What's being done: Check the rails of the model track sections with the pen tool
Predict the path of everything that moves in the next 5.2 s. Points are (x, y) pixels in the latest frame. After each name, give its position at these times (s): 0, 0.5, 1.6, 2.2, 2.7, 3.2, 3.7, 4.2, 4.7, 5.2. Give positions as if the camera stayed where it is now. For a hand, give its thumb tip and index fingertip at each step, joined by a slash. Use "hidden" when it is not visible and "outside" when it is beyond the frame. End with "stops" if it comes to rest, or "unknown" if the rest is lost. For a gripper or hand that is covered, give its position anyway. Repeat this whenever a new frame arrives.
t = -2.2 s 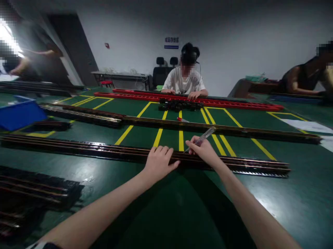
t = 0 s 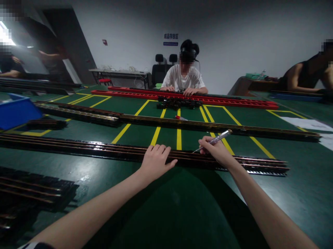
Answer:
pen tool: (213, 141) (214, 141) (212, 139) (198, 138) (199, 139) (202, 139) (205, 139) (207, 138) stops
long black model track section: (144, 154) (144, 154) (144, 154) (132, 153) stops
right hand: (197, 141)/(202, 148) (196, 141)/(202, 148) (195, 139)/(200, 147) (182, 139)/(186, 146) (181, 140)/(186, 147) (184, 140)/(190, 146) (189, 140)/(192, 147) (191, 140)/(195, 147) stops

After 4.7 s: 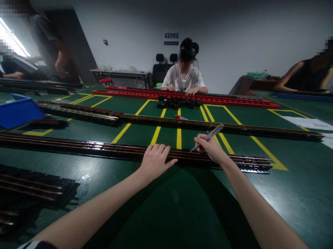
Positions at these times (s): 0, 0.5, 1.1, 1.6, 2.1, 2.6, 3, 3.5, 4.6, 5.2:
pen tool: (208, 137) (208, 138) (208, 136) (200, 135) (195, 136) (198, 138) (201, 138) (207, 139) (207, 138) (198, 137)
long black model track section: (133, 153) (133, 153) (133, 153) (128, 153) (125, 152) (125, 152) (125, 152) (125, 152) (125, 152) (121, 152)
right hand: (191, 139)/(197, 145) (192, 138)/(197, 145) (191, 137)/(197, 145) (185, 136)/(190, 145) (180, 137)/(184, 145) (182, 139)/(185, 146) (185, 140)/(189, 146) (190, 140)/(195, 147) (192, 138)/(196, 146) (183, 138)/(186, 145)

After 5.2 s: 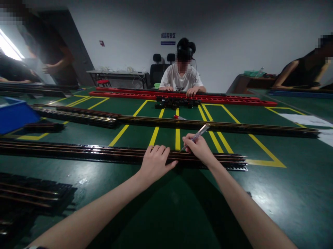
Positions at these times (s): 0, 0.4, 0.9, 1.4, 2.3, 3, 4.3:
pen tool: (197, 137) (199, 138) (205, 139) (207, 137) (207, 136) (195, 136) (202, 139)
long black model track section: (119, 154) (118, 155) (118, 155) (118, 155) (118, 155) (110, 155) (110, 155)
right hand: (182, 138)/(185, 146) (182, 140)/(186, 146) (190, 140)/(193, 147) (191, 139)/(195, 146) (192, 137)/(196, 146) (181, 137)/(184, 147) (186, 142)/(189, 148)

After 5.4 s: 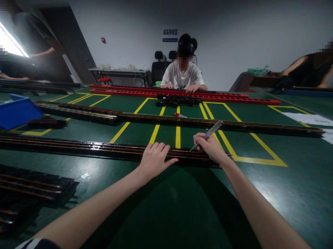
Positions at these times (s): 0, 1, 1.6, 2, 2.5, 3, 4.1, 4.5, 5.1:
pen tool: (208, 135) (202, 134) (206, 135) (209, 135) (215, 138) (217, 137) (221, 138) (225, 138) (229, 138)
long black model track section: (111, 151) (107, 151) (105, 150) (97, 151) (106, 151) stops
left hand: (178, 159)/(169, 148) (179, 159)/(172, 149) (178, 158)/(172, 149) (181, 161)/(175, 149) (189, 160)/(183, 150) stops
right hand: (193, 136)/(196, 145) (188, 135)/(191, 144) (191, 135)/(193, 145) (193, 136)/(195, 145) (198, 138)/(200, 147) (201, 137)/(203, 146) (203, 138)/(206, 146) (207, 139)/(211, 147) (211, 138)/(214, 147)

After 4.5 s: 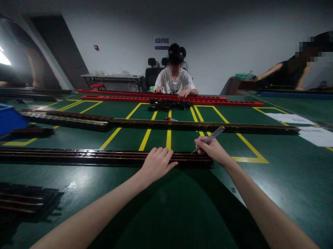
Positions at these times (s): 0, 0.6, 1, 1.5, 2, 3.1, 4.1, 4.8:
pen tool: (210, 139) (213, 139) (214, 139) (215, 139) (216, 139) (216, 139) (221, 139) (225, 139)
right hand: (194, 141)/(198, 148) (197, 140)/(201, 148) (198, 140)/(202, 148) (200, 139)/(203, 147) (199, 140)/(203, 148) (199, 139)/(204, 148) (204, 138)/(209, 148) (209, 138)/(215, 147)

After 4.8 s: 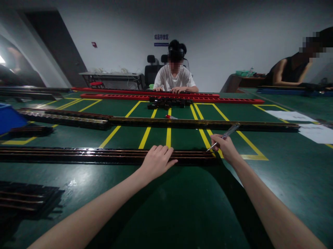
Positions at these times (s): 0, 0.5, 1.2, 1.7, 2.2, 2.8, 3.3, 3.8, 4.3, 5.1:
pen tool: (225, 136) (226, 136) (229, 137) (235, 138) (182, 163) (192, 156) (191, 156) (185, 156) (190, 157) (201, 152)
long black model track section: (95, 156) (95, 156) (95, 156) (90, 156) (82, 158) (84, 159) (96, 158) (105, 157) (116, 156) (130, 156)
left hand: (177, 160)/(173, 151) (177, 160)/(172, 151) (177, 160)/(172, 150) (177, 161)/(173, 150) (173, 158)/(168, 150) (168, 154)/(166, 149) (164, 151)/(161, 151) stops
right hand: (209, 136)/(214, 145) (211, 136)/(216, 145) (214, 136)/(217, 145) (217, 131)/(216, 139) (177, 151)/(181, 154) (191, 148)/(193, 151) (190, 146)/(191, 150) (184, 146)/(185, 150) (186, 146)/(188, 150) (198, 143)/(200, 147)

